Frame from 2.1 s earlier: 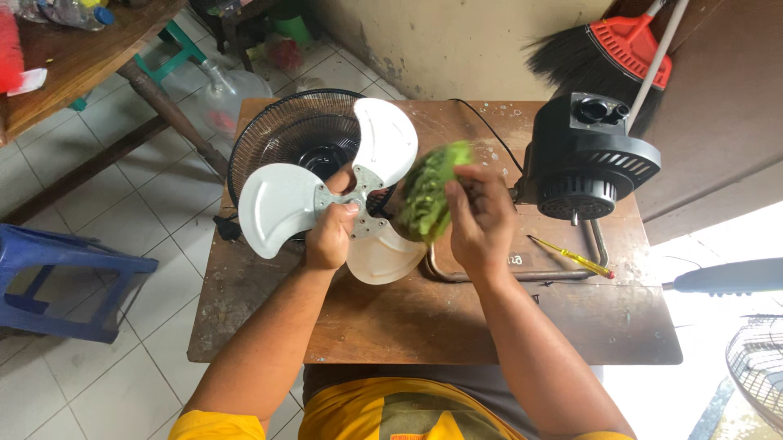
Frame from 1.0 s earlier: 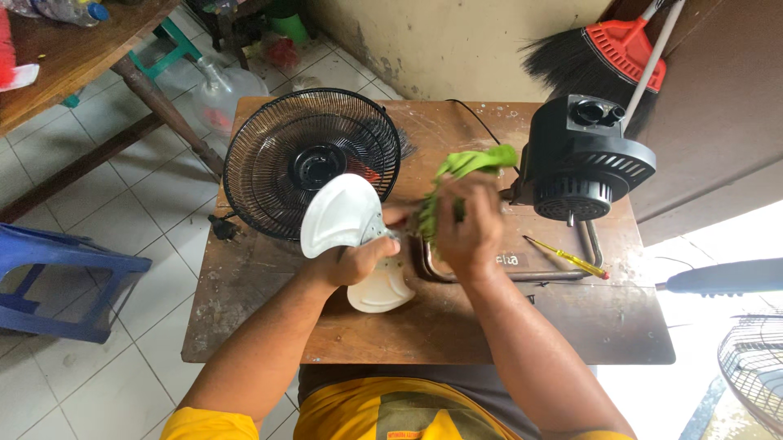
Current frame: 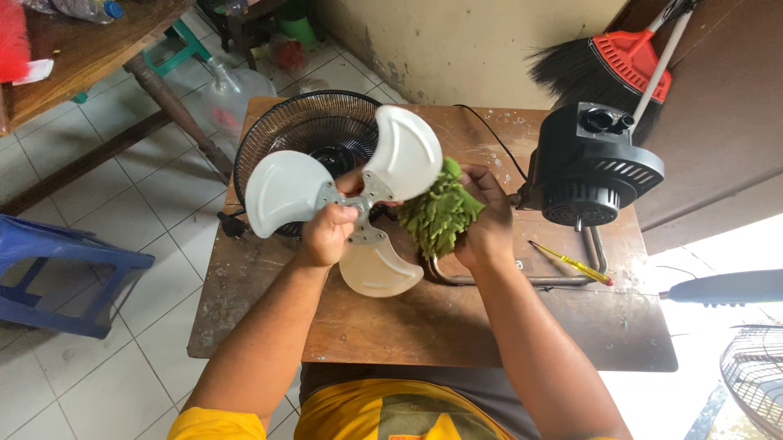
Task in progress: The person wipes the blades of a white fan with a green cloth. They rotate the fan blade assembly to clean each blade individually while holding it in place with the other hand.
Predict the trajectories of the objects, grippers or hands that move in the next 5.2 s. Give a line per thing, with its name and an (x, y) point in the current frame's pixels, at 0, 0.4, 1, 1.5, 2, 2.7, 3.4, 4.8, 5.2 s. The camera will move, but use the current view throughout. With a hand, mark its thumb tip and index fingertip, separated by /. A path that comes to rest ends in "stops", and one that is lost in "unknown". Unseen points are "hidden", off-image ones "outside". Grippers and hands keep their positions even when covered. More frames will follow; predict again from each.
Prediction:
white three-blade fan propeller: (355, 205) (384, 222) (405, 186) (394, 186) (398, 190) (374, 191) (387, 217) stops
green cleaning cloth: (440, 210) (440, 227) (464, 208) (405, 211) (415, 181) (454, 188) (425, 195) (421, 199) (417, 203)
left hand: (348, 213)/(385, 182) (378, 220)/(412, 201) (349, 183)/(364, 156) (354, 206)/(405, 156) (349, 228)/(399, 169) (371, 190)/(369, 159) (397, 226)/(398, 214) (387, 219)/(395, 208) (393, 223)/(397, 211)
right hand: (464, 173)/(458, 168) (453, 187)/(443, 170) (502, 200)/(502, 176) (390, 274)/(388, 231) (403, 231)/(412, 186) (455, 193)/(468, 188) (420, 214)/(422, 210) (416, 214)/(421, 211) (409, 220)/(416, 216)

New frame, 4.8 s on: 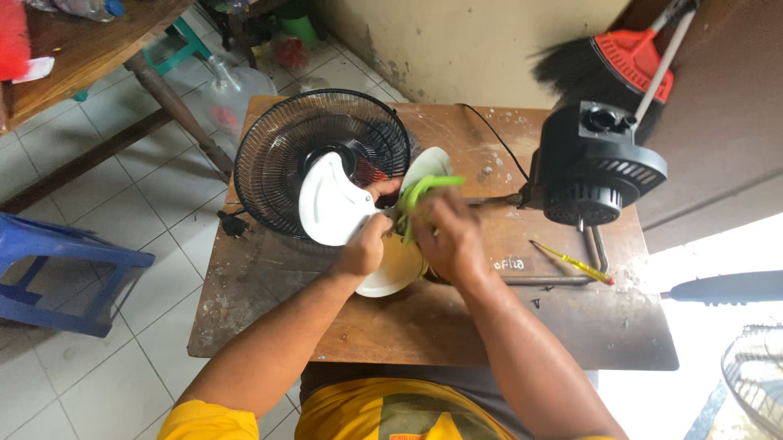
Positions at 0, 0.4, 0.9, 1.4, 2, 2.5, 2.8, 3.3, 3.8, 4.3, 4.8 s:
white three-blade fan propeller: (385, 218) (386, 215) (382, 214) (377, 211) (381, 217) (383, 217) (388, 223) (385, 217) (370, 210) (368, 201) (381, 212)
green cleaning cloth: (422, 199) (418, 203) (416, 203) (417, 203) (441, 195) (419, 205) (431, 214) (411, 206) (434, 229) (415, 192) (429, 193)
left hand: (388, 220)/(395, 208) (394, 224)/(398, 211) (381, 217)/(388, 201) (376, 212)/(384, 203) (380, 221)/(398, 188) (385, 223)/(402, 203) (389, 226)/(409, 194) (373, 196)/(407, 191) (346, 182)/(380, 173) (362, 203)/(384, 168) (380, 209)/(396, 184)
right hand: (416, 214)/(422, 211) (410, 220)/(417, 216) (410, 217)/(416, 213) (419, 207)/(424, 203) (439, 193)/(444, 190) (415, 218)/(416, 214) (437, 193)/(445, 190) (404, 222)/(400, 208) (437, 219)/(431, 202) (426, 214)/(424, 197) (429, 199)/(437, 175)

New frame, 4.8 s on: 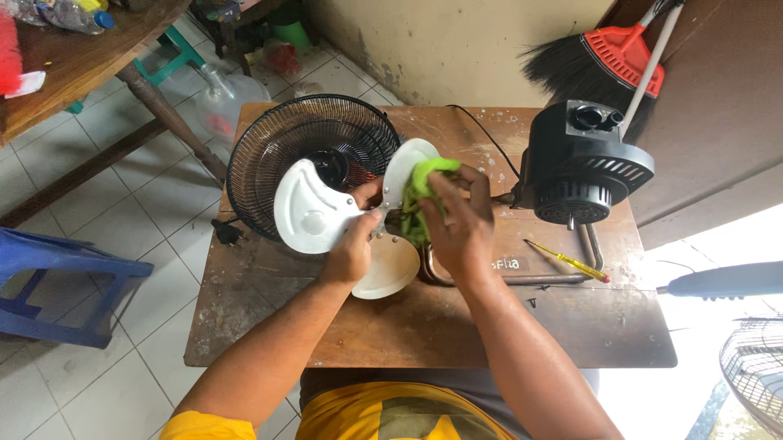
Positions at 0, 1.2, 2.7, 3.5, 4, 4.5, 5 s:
white three-blade fan propeller: (376, 215) (382, 215) (379, 226) (374, 225) (348, 207) (373, 221) (376, 217)
green cleaning cloth: (423, 196) (409, 202) (434, 210) (435, 219) (421, 212) (408, 210) (403, 208)
left hand: (375, 213)/(391, 187) (378, 210)/(394, 189) (382, 229)/(405, 202) (370, 225)/(394, 199) (340, 202)/(353, 177) (372, 219)/(391, 195) (372, 213)/(390, 188)
right hand: (423, 201)/(430, 177) (415, 220)/(415, 204) (452, 191)/(461, 176) (451, 191)/(441, 185) (441, 200)/(439, 195) (419, 221)/(416, 203) (410, 225)/(408, 208)

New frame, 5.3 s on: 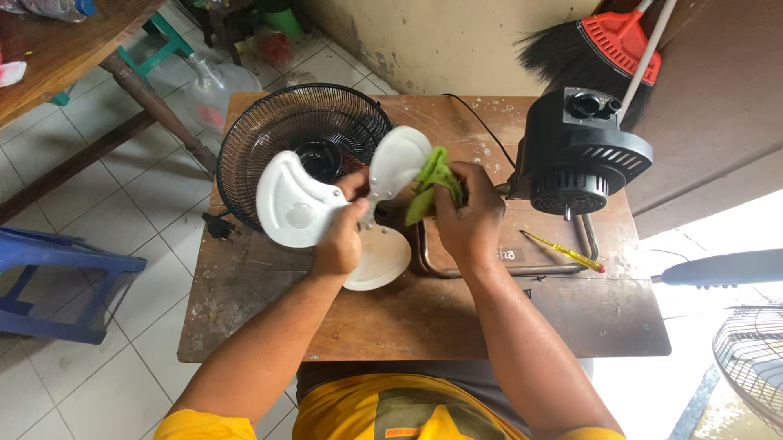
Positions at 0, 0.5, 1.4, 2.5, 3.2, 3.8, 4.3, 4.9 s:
white three-blade fan propeller: (363, 205) (329, 192) (368, 217) (380, 217) (380, 220) (385, 223) (379, 220) (373, 212)
green cleaning cloth: (432, 186) (430, 197) (443, 186) (422, 197) (425, 200) (434, 201) (419, 203) (411, 210)
left hand: (357, 203)/(374, 176) (322, 185)/(332, 158) (368, 213)/(388, 183) (381, 217)/(397, 196) (382, 220)/(403, 200) (387, 225)/(408, 204) (378, 217)/(393, 194) (372, 213)/(393, 187)
right hand: (444, 184)/(451, 169) (466, 172)/(448, 166) (463, 178)/(452, 168) (427, 206)/(433, 187) (432, 195)/(443, 169) (436, 193)/(449, 173) (420, 203)/(429, 182) (412, 207)/(419, 190)

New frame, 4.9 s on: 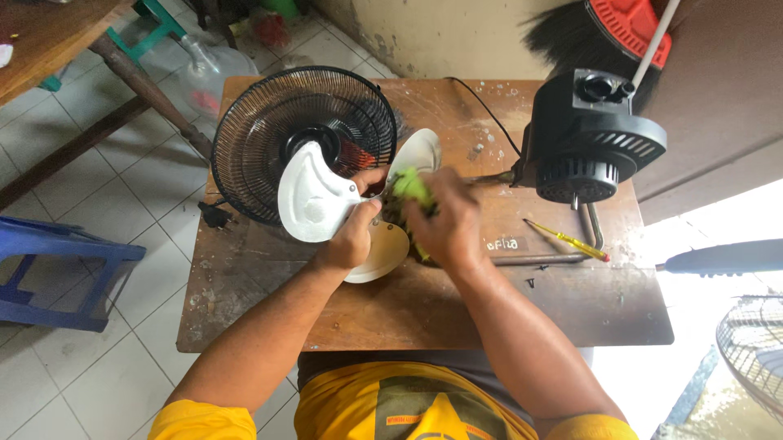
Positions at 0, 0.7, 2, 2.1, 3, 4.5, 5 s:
green cleaning cloth: (412, 200) (445, 180) (411, 195) (411, 195) (447, 178) (407, 196) (402, 202)
left hand: (373, 204)/(394, 177) (381, 213)/(399, 184) (428, 251)/(399, 166) (425, 245)/(399, 170) (393, 200)/(405, 182) (381, 190)/(393, 175) (377, 189)/(390, 173)
right hand: (413, 198)/(421, 180) (440, 177)/(452, 155) (410, 209)/(414, 181) (408, 210)/(411, 183) (441, 169)/(458, 153) (410, 199)/(420, 189) (399, 206)/(414, 194)

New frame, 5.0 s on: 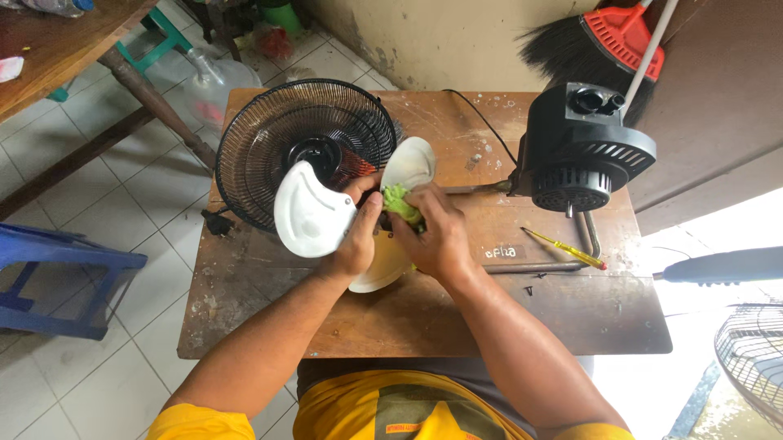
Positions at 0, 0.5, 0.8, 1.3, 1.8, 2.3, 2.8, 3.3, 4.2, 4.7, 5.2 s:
white three-blade fan propeller: (371, 213) (369, 210) (370, 210) (373, 212) (378, 216) (379, 215) (386, 218) (377, 216) (387, 220) (385, 221) (380, 216)
green cleaning cloth: (401, 207) (399, 206) (430, 194) (430, 195) (416, 198) (408, 205) (424, 210) (432, 210) (431, 206) (423, 212) (419, 211)
left hand: (376, 193)/(390, 178) (376, 196)/(387, 181) (376, 196)/(389, 181) (378, 197)/(393, 184) (388, 198)/(401, 189) (392, 201)/(403, 190) (398, 210)/(413, 202) (382, 202)/(397, 191) (398, 209)/(411, 198) (397, 209)/(410, 199) (389, 203)/(399, 192)
right hand: (398, 211)/(412, 199) (398, 212)/(410, 202) (424, 184)/(437, 182) (424, 184)/(438, 187) (413, 197)/(428, 195) (407, 208)/(419, 203) (423, 192)/(435, 193) (435, 178)/(447, 182) (437, 180)/(449, 185) (427, 187)/(438, 191) (419, 192)/(431, 193)

